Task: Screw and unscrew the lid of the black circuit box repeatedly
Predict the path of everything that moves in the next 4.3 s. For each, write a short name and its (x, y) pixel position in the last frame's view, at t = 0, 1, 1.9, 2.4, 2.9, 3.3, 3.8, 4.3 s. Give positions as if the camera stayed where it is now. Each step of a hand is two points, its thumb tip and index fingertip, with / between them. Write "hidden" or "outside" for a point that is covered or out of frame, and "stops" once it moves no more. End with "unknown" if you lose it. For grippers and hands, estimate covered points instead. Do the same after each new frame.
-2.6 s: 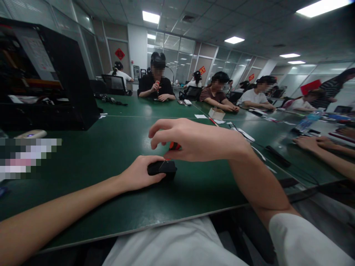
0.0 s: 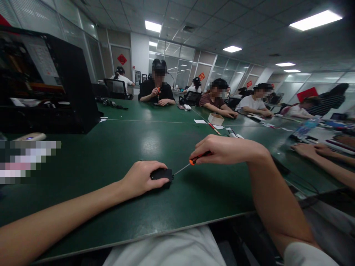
orange and black screwdriver: (193, 161) (196, 161) (184, 161) (176, 161) (179, 156) (177, 156) (169, 161) (167, 162)
left hand: (166, 181)/(168, 171) (167, 181)/(168, 171) (167, 182)/(166, 172) (165, 183)/(166, 169) (158, 180)/(159, 168) (158, 179)/(160, 168) (158, 179)/(160, 163) (159, 174)/(160, 166)
right hand: (197, 164)/(191, 165) (199, 165)/(192, 165) (183, 169)/(179, 166) (174, 167)/(174, 163) (177, 160)/(178, 156) (176, 159)/(176, 154) (171, 163)/(171, 161) (167, 167)/(168, 166)

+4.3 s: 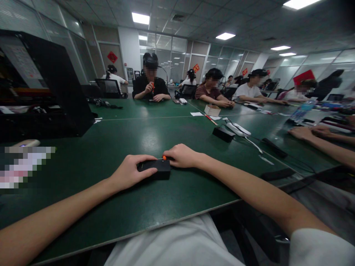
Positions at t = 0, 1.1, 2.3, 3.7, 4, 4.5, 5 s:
orange and black screwdriver: (165, 157) (166, 158) (159, 175) stops
black circuit box base: (158, 174) (162, 177) (150, 173) (247, 156) stops
black circuit box lid: (155, 166) (158, 166) (144, 146) (160, 169) (237, 140) (251, 149) (252, 148)
left hand: (157, 169)/(158, 161) (159, 175)/(161, 162) (147, 149)/(148, 153) (159, 170)/(164, 172) (159, 170)/(164, 171) (160, 169)/(164, 174) (160, 170)/(164, 175)
right hand: (165, 162)/(167, 161) (165, 162)/(169, 159) (151, 183)/(144, 164) (164, 166)/(170, 170) (229, 145)/(228, 141) (251, 150)/(255, 149) (252, 147)/(255, 147)

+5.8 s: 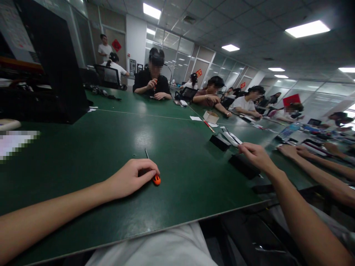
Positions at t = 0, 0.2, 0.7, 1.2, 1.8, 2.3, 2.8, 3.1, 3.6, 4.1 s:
orange and black screwdriver: (155, 177) (155, 177) (155, 177) (155, 177) (154, 172) (153, 153) (148, 151) (159, 140) (172, 144) (175, 146)
black circuit box base: (219, 143) (219, 143) (219, 143) (219, 143) (217, 144) (177, 163) (154, 170) (155, 168) (156, 170) (158, 170)
black circuit box lid: (221, 139) (221, 139) (221, 139) (221, 139) (218, 139) (176, 156) (154, 164) (154, 163) (155, 164) (157, 164)
left hand: (157, 172)/(160, 178) (157, 172)/(160, 178) (157, 172)/(159, 178) (157, 172)/(160, 179) (149, 173)/(155, 170) (149, 160)/(154, 156) (147, 157)/(152, 153) (155, 174)/(157, 152) (155, 172)/(158, 162) (154, 174)/(157, 161)
right hand: (239, 146)/(243, 154) (245, 141)/(248, 149) (244, 137)/(251, 147) unknown

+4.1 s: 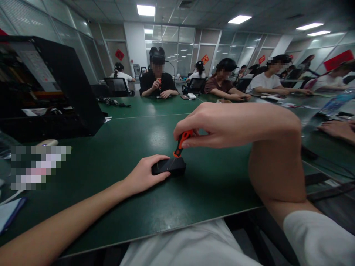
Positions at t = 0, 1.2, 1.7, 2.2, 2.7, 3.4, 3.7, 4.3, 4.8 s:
orange and black screwdriver: (181, 146) (170, 145) (171, 143) (168, 144) (171, 148) (169, 146) (184, 134) stops
right hand: (185, 144)/(181, 147) (174, 143)/(171, 148) (168, 142)/(159, 143) (171, 147)/(156, 149) (171, 154)/(157, 156) (174, 144)/(163, 149) (187, 134)/(180, 135) stops

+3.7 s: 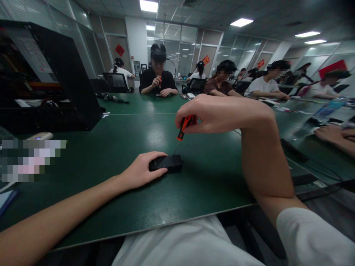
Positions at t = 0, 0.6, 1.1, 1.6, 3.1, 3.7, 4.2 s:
orange and black screwdriver: (183, 131) (182, 130) (183, 131) (181, 131) (184, 138) (181, 133) (179, 132)
right hand: (186, 131)/(179, 132) (186, 131)/(179, 131) (187, 131)/(180, 132) (179, 135)/(175, 134) (174, 138)/(171, 135) (178, 134)/(167, 132) (182, 135)/(171, 135)

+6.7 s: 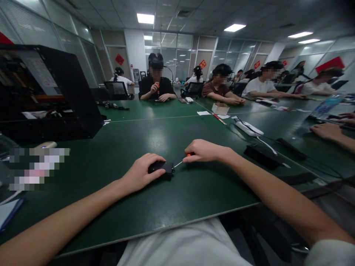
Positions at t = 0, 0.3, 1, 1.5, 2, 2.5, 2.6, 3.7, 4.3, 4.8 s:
orange and black screwdriver: (187, 157) (188, 156) (186, 157) (183, 161) (181, 161) (180, 160) (179, 160) (172, 158) (178, 155) (168, 157)
black circuit box lid: (161, 166) (161, 166) (162, 168) (163, 169) (162, 167) (162, 169) (161, 169) (159, 166) (158, 160) (146, 145)
left hand: (165, 171)/(166, 164) (165, 170)/(166, 164) (167, 175)/(168, 165) (168, 176)/(167, 166) (166, 176)/(168, 164) (166, 176)/(168, 164) (165, 176)/(168, 163) (162, 175)/(162, 163) (161, 166)/(161, 158) (141, 139)/(153, 147)
right hand: (182, 163)/(191, 160) (181, 163)/(188, 159) (178, 165)/(185, 158) (173, 170)/(181, 160) (172, 168)/(181, 163) (177, 168)/(177, 161) (177, 167)/(177, 162) (175, 163)/(170, 158) (180, 158)/(176, 154) (171, 159)/(165, 155)

